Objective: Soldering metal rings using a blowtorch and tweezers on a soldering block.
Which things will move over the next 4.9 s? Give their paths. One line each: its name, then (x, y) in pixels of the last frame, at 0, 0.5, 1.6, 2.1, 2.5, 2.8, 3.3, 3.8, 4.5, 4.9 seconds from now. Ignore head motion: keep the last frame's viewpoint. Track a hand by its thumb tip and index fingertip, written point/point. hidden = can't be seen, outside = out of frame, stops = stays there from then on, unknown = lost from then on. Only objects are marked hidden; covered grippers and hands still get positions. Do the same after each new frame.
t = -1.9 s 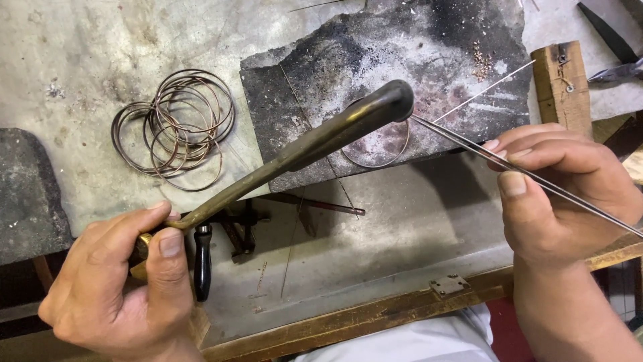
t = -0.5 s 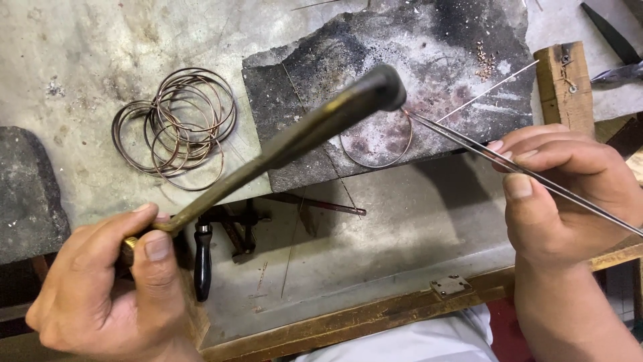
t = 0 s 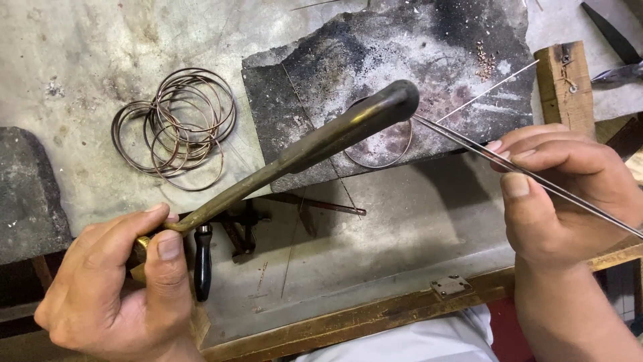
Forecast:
brass blowtorch: (282, 164) (276, 163) (287, 162) (280, 161) (280, 161) (279, 161) (248, 134) (244, 134) (271, 180) (262, 167)
long steel tweezers: (528, 176) (526, 174) (529, 175) (527, 172) (527, 172) (527, 172) (535, 180) (564, 165) (593, 189) (560, 215)
single metal ring: (377, 133) (377, 133) (377, 133) (377, 133) (377, 133) (377, 133) (377, 133) (401, 117) (455, 171) (440, 161)
left hand: (162, 230)/(157, 210) (159, 233)/(151, 209) (167, 227)/(163, 208) (161, 231)/(156, 208) (161, 231)/(153, 208) (160, 231)/(153, 208) (138, 225)/(137, 206) (132, 226)/(133, 208) (141, 253)/(140, 226) (139, 244)/(137, 221)
right hand: (514, 168)/(526, 162) (516, 167)/(528, 162) (515, 169)/(525, 161) (515, 168)/(526, 162) (516, 168)/(527, 160) (515, 167)/(526, 160) (527, 180)/(548, 166) (549, 152)/(554, 142) (593, 193)/(587, 173) (548, 218)/(560, 199)

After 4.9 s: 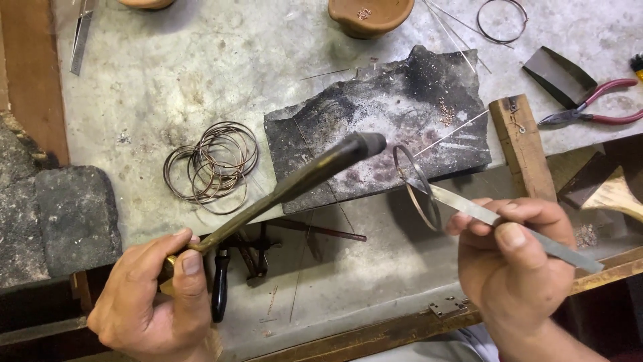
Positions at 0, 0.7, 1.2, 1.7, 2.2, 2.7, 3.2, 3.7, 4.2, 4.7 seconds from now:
brass blowtorch: (278, 194) (258, 185) (282, 188) (287, 189) (293, 192) stops
long steel tweezers: (512, 227) (497, 234) (494, 212) (504, 205) (500, 202) stops
single metal ring: (417, 188) (423, 226) (372, 175) stops
left hand: (187, 250)/(184, 235) (174, 250)/(173, 233) (192, 244)/(190, 231) (199, 242)/(196, 229) (202, 243)/(198, 230) stops
right hand: (503, 230)/(511, 214) (504, 243)/(502, 228) (460, 199)/(468, 191) (478, 195)/(490, 189) stops

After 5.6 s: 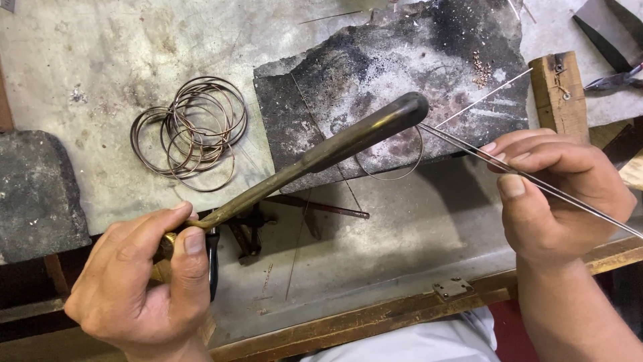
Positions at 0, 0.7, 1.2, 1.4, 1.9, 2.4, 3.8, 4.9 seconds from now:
brass blowtorch: (301, 167) (293, 168) (286, 164) (295, 168) (307, 164) (302, 164) (300, 163) (267, 166)
long steel tweezers: (532, 180) (531, 180) (527, 177) (532, 180) (532, 180) (532, 180) (531, 180) (582, 174)
single metal ring: (389, 147) (388, 147) (389, 147) (387, 147) (389, 146) (389, 147) (389, 147) (448, 157)
left hand: (187, 228)/(180, 209) (179, 229)/(175, 211) (174, 230)/(169, 210) (180, 230)/(176, 211) (191, 225)/(186, 207) (187, 226)/(181, 210) (184, 229)/(180, 209) (154, 238)/(150, 216)
right hand: (510, 172)/(522, 164) (510, 171)/(523, 165) (510, 174)/(524, 164) (508, 173)/(522, 163) (508, 172)/(523, 163) (509, 171)/(523, 163) (508, 174)/(521, 163) (591, 179)/(586, 162)

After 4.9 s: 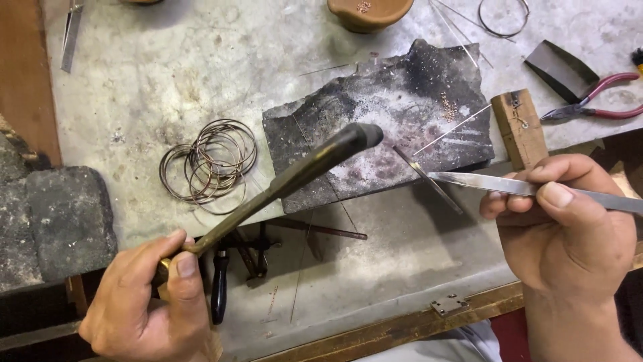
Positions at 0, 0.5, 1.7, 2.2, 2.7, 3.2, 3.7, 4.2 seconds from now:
brass blowtorch: (274, 191) (269, 179) (320, 174) (343, 187) (346, 184) (292, 167) (293, 176) (296, 181)
long steel tweezers: (537, 190) (528, 203) (511, 187) (515, 161) (510, 161) (523, 192) (517, 202) (516, 207)
single metal ring: (428, 180) (393, 170) (385, 160) stops
left hand: (182, 251)/(178, 235) (182, 245)/(180, 231) (233, 231)/(226, 224) (252, 236)/(243, 226) (257, 231)/(249, 223) (208, 237)/(203, 225) (210, 238)/(205, 226) (214, 239)/(209, 227)
right hand: (545, 194)/(539, 180) (512, 198)/(517, 183) (495, 188)/(502, 168) (492, 165)/(499, 145) (501, 165)/(504, 148) (525, 192)/(521, 182) (509, 193)/(504, 186) (513, 201)/(502, 193)

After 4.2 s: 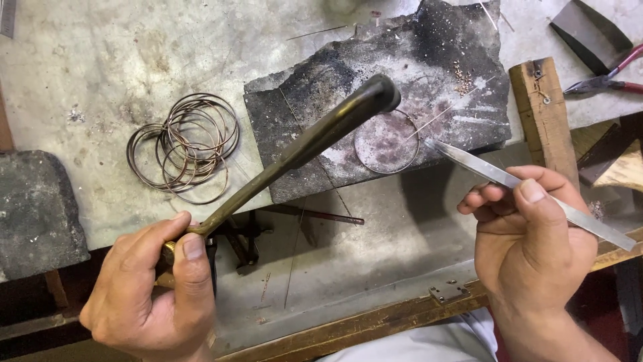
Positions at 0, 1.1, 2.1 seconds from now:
brass blowtorch: (281, 165) (306, 162) (310, 163)
long steel tweezers: (529, 193) (527, 164) (526, 165)
left hand: (185, 235)/(180, 220) (206, 228)/(198, 209) (208, 228)/(202, 210)
right hand: (528, 186)/(514, 177) (522, 156)/(527, 151) (519, 156)/(524, 152)

